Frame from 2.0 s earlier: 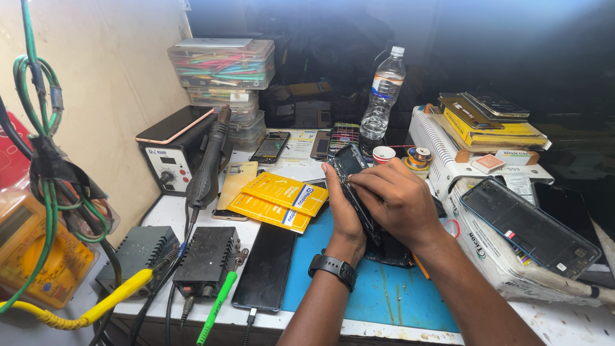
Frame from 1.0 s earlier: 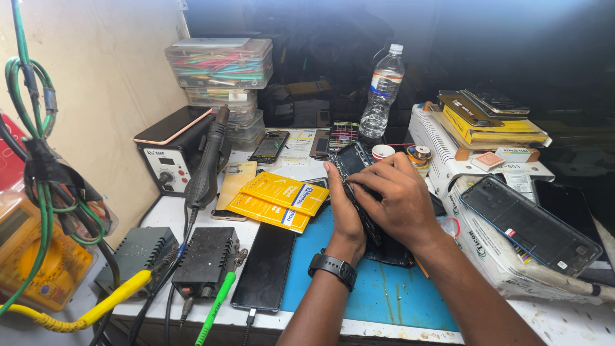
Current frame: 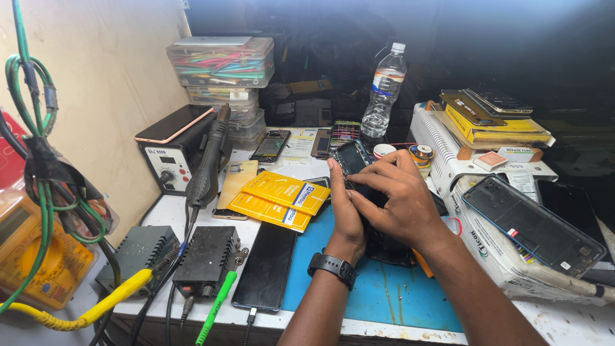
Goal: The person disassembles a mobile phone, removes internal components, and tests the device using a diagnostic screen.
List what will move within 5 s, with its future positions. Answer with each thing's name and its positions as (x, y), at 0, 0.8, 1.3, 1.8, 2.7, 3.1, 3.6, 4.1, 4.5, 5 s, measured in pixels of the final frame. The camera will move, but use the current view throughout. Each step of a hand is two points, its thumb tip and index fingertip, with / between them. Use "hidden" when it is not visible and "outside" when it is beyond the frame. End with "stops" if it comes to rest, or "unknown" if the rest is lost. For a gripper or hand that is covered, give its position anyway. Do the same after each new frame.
opened smartphone with labelled screen film: (356, 192) (349, 191) (365, 186) (368, 197) (373, 195) (370, 195) (363, 195) (365, 197) stops
dark blue phone back cover: (365, 185) (355, 187) (376, 180) (381, 190) (385, 188) (381, 190) stops
left hand: (327, 164)/(373, 160) (308, 168)/(346, 154) (376, 175)/(358, 165) (384, 187)/(377, 174) (387, 183)/(372, 174) (385, 183)/(378, 169) (378, 185)/(368, 175) (380, 186)/(373, 175) (381, 184)/(367, 177) (380, 184)/(374, 175)
right hand: (352, 196)/(354, 180) (358, 190)/(357, 164) (377, 175)/(381, 163) (386, 177)/(390, 170) (389, 172)/(393, 169) (383, 172)/(388, 168) (380, 177)/(383, 171) stops

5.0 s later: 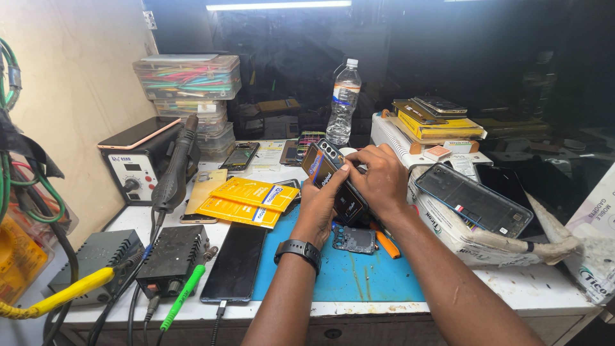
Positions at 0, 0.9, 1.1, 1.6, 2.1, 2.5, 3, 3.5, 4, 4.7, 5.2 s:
opened smartphone with labelled screen film: (334, 185) (335, 184) (334, 185) (333, 184) (339, 178) (343, 179) (347, 180) (328, 177) (304, 175) (273, 174) (276, 173)
dark blue phone back cover: (345, 178) (345, 177) (345, 177) (343, 176) (353, 171) (357, 170) (364, 172) (344, 170) (321, 163) (337, 163) (334, 185)
left hand: (345, 168)/(340, 164) (345, 168)/(341, 163) (344, 168)/(339, 163) (344, 173)/(331, 164) (350, 177)/(339, 157) (349, 180)/(342, 153) (353, 184)/(348, 155) (337, 172)/(329, 164) (308, 162)/(302, 159) (258, 157)/(275, 148) (258, 155)/(279, 154)
right hand: (346, 165)/(349, 160) (345, 164)/(349, 160) (346, 164)/(349, 159) (346, 162)/(337, 152) (343, 157)/(341, 151) (345, 158)/(342, 151) (346, 160)/(346, 155) (351, 151)/(342, 136) (345, 166)/(343, 161) (361, 163)/(358, 164) (355, 178)/(352, 180)

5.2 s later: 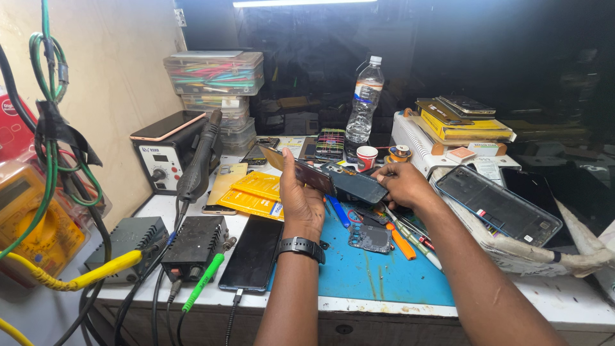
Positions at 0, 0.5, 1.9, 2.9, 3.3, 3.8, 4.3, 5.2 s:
opened smartphone with labelled screen film: (298, 169) (299, 171) (284, 181) stops
left hand: (282, 151)/(301, 151) (282, 151)/(300, 150) (258, 164)/(293, 158) stops
right hand: (376, 177)/(372, 180) (373, 183)/(374, 180) (330, 244)/(326, 238) (353, 198)/(353, 192) (344, 258)/(333, 241) (339, 251)/(342, 246) (359, 189)/(360, 189) (340, 239)/(339, 232)

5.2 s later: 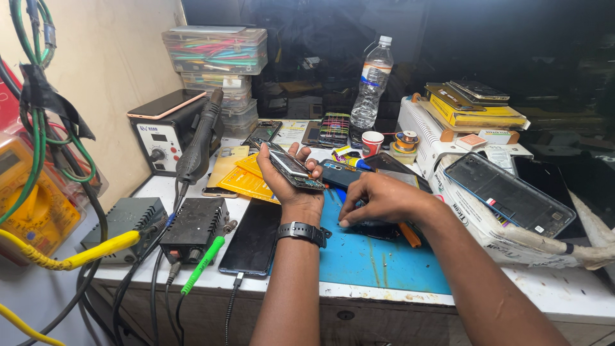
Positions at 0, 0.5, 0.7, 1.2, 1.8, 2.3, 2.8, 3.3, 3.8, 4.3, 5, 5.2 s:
right hand: (344, 227)/(343, 220) (346, 230)/(348, 224) (349, 235)/(352, 227) (348, 238)/(349, 231) (366, 189)/(368, 184) (351, 208)/(350, 201) (347, 208)/(348, 203) (340, 194)/(340, 187) (325, 228)/(334, 224) (378, 173)/(387, 167) (363, 222)/(363, 200) (364, 233)/(369, 208)

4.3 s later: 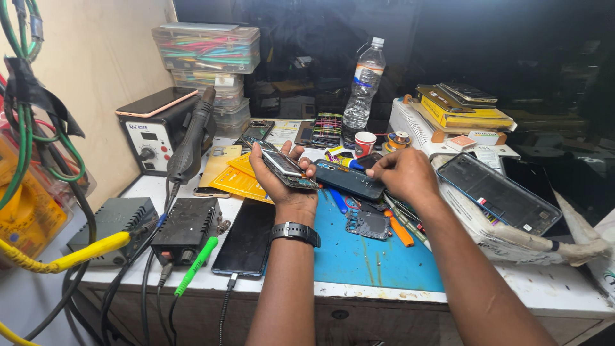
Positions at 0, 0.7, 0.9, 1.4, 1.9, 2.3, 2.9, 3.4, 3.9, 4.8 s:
small black motherboard cover plate: (368, 224) (368, 224) (367, 224) (367, 171) stops
right hand: (369, 174)/(378, 169) (355, 223)/(354, 201) (356, 235)/(360, 209) (360, 157)/(372, 154) (356, 173)/(359, 168) (356, 195)/(362, 191) (375, 235)/(376, 229) (367, 234)/(372, 234) (334, 199)/(338, 196) (323, 203)/(323, 192)

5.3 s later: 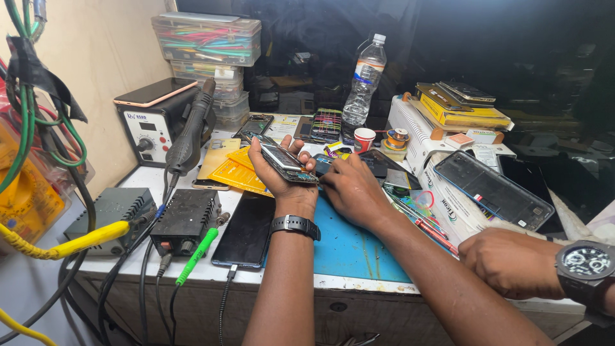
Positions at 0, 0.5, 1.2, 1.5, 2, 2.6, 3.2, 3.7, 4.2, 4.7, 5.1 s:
opened smartphone with labelled screen film: (282, 159) (285, 159) (278, 159) (256, 153) (261, 154) (300, 155) (313, 155) (315, 153) (317, 159) (335, 143) (331, 143)
left hand: (251, 140)/(289, 136) (253, 137)/(294, 137) (249, 139)/(285, 133) (223, 128)/(275, 115) (232, 124)/(278, 123) (278, 131)/(313, 129) (291, 131)/(319, 130) (293, 130)/(322, 134) (313, 124)/(316, 141) (297, 127)/(328, 132) (291, 125)/(350, 126)
right hand: (327, 190)/(323, 182) (357, 139)/(361, 154) (356, 225)/(345, 206) (331, 285)/(357, 231) (319, 317)/(347, 244) (333, 284)/(348, 239) (370, 131)/(365, 149) (370, 150)/(384, 112) (337, 187)/(336, 159) (349, 159)/(346, 154) (347, 161)/(342, 159)

